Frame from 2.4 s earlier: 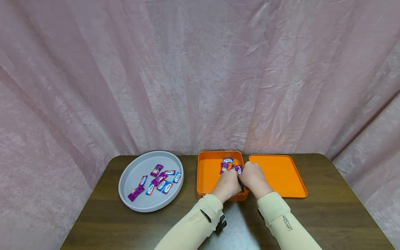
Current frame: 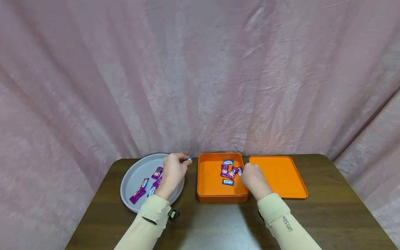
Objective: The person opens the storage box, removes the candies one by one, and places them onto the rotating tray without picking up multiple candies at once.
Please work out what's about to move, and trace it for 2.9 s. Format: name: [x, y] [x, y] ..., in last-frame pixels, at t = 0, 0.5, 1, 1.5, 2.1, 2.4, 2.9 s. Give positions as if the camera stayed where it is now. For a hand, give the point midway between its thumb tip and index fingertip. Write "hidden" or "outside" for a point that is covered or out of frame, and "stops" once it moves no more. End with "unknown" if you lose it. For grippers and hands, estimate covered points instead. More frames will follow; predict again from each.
blue and white wrapped candy: [189, 159] [168, 165] [159, 185] [156, 197] stops
left hand: [190, 159] [168, 165] [159, 184] [158, 193] [158, 182] [175, 163] [214, 161]

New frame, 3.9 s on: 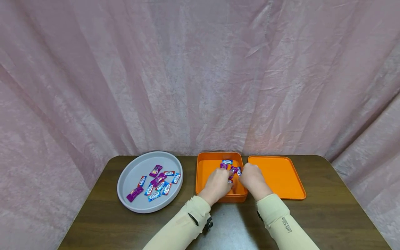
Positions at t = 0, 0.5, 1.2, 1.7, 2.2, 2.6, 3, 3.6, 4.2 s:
blue and white wrapped candy: hidden [230, 183] [229, 183] [225, 179] [222, 174] [219, 170] [209, 166] [194, 158] [166, 155]
left hand: [231, 179] [230, 183] [227, 181] [226, 183] [224, 178] [218, 172] [209, 167] [193, 157] [167, 154]

